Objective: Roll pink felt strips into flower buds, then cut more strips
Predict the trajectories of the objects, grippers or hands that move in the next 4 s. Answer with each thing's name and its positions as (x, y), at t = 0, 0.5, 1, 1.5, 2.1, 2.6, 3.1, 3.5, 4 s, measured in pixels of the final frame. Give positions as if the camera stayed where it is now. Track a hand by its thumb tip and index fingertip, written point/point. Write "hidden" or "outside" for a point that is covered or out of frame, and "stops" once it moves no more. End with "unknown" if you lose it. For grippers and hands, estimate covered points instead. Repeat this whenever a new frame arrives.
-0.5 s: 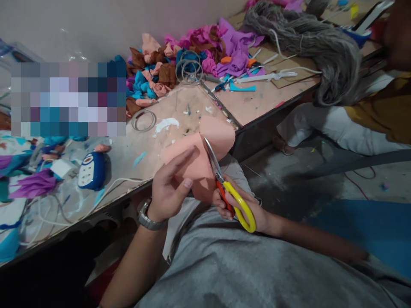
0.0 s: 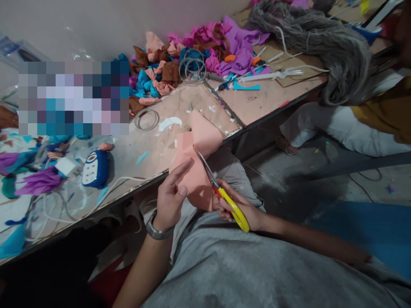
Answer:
yellow and red handled scissors: (220, 190) (225, 195) (224, 188) (226, 188) (213, 171) (206, 174) (204, 175) stops
pink felt sheet: (195, 159) (199, 163) (202, 161) (201, 152) (174, 130) (163, 141) (160, 147) (160, 146) (160, 144)
left hand: (188, 186)/(189, 163) (183, 191)/(191, 166) (186, 195)/(187, 161) (170, 131)/(171, 113) (175, 144)/(137, 88) (174, 149)/(131, 95) (171, 154)/(124, 107) (169, 156)/(122, 111) (166, 155)/(119, 109)
right hand: (219, 200)/(212, 185) (224, 205)/(211, 189) (221, 203)/(210, 179) (221, 205)/(211, 171) (212, 185)/(199, 165) (201, 187)/(191, 165) unknown

